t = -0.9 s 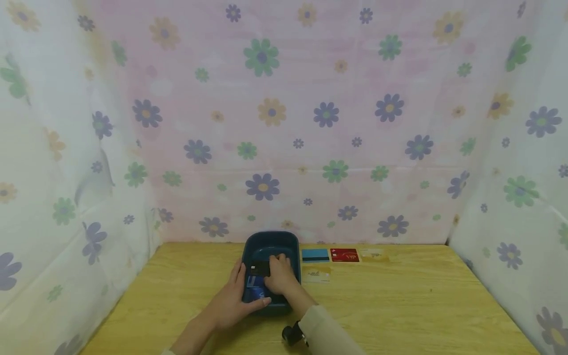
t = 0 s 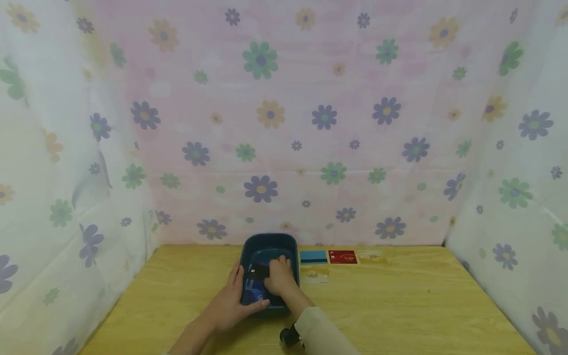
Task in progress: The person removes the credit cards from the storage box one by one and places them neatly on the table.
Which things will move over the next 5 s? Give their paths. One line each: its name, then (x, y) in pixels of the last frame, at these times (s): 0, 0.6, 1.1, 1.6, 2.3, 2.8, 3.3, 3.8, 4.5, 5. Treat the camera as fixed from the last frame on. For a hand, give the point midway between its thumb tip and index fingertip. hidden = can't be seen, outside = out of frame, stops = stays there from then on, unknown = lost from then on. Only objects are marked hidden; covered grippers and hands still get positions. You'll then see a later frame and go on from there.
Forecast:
black credit card: (260, 272) (260, 273) (260, 272) (264, 266) (261, 260) (266, 257) (276, 259) (287, 264) (298, 266) (310, 265)
right hand: (262, 276) (260, 274) (261, 271) (262, 260) (261, 253) (264, 251) (276, 254) (289, 258) (300, 261) (311, 261)

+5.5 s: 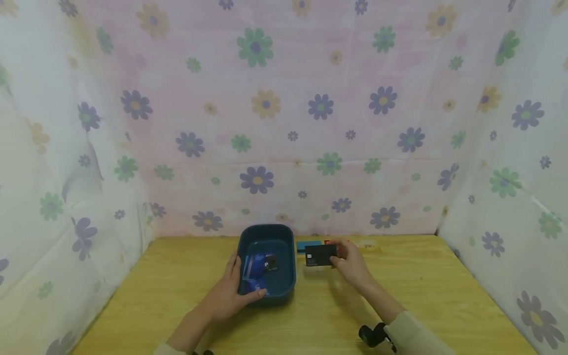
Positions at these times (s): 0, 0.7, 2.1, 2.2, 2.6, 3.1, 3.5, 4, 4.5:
black credit card: (320, 255) (341, 260) (344, 263) stops
right hand: (323, 251) (343, 255) (341, 259) (341, 259) (340, 259) (341, 260) (341, 260) (342, 255) (328, 258)

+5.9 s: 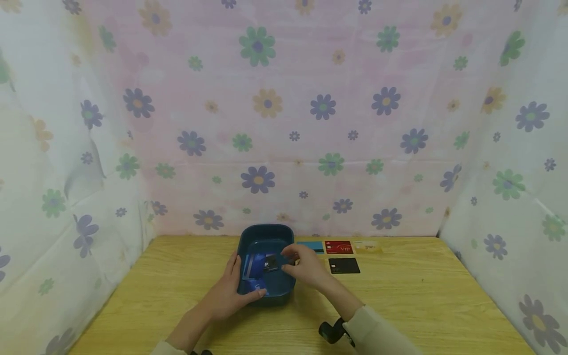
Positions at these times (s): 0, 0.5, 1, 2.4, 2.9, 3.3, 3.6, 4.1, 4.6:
right hand: (277, 261) (259, 259) (254, 259) (255, 262) (258, 258) (256, 257) (255, 259) (255, 259) (258, 255)

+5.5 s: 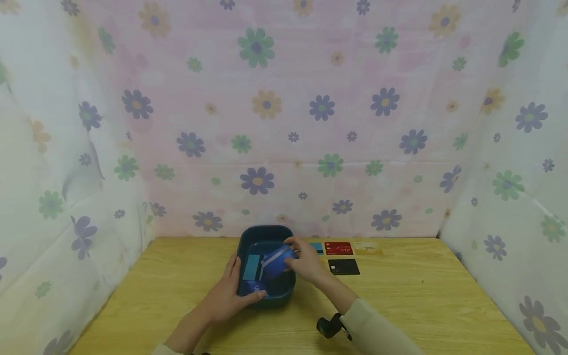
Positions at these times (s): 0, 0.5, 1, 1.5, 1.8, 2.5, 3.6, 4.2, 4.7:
dark blue credit card: (278, 261) (291, 260) (298, 260) (314, 262) (324, 262) (351, 264) (377, 264) stops
right hand: (278, 252) (291, 253) (299, 256) (317, 256) (326, 257) (353, 260) (378, 259) stops

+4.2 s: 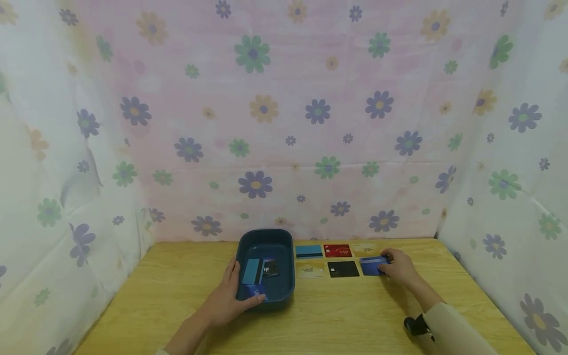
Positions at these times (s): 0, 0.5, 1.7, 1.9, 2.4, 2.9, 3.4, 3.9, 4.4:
right hand: (374, 260) (373, 261) (371, 262) (371, 262) (370, 256) (345, 255) (332, 258) (318, 262) (299, 264)

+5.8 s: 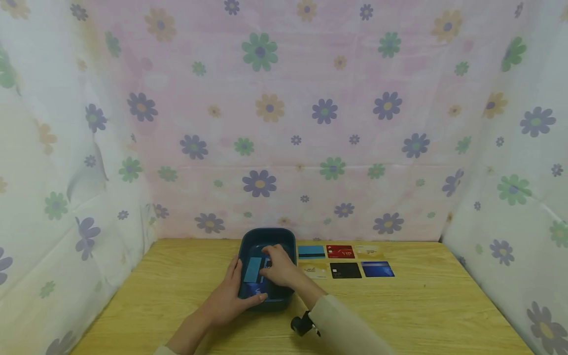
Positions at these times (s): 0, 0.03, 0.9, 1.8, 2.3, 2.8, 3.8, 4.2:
light blue card with black stripe: (255, 270) (255, 270) (255, 270) (259, 268) (260, 267) (259, 266) (259, 259) (265, 261)
right hand: (255, 261) (255, 262) (252, 267) (258, 262) (261, 260) (259, 257) (258, 250) (264, 251)

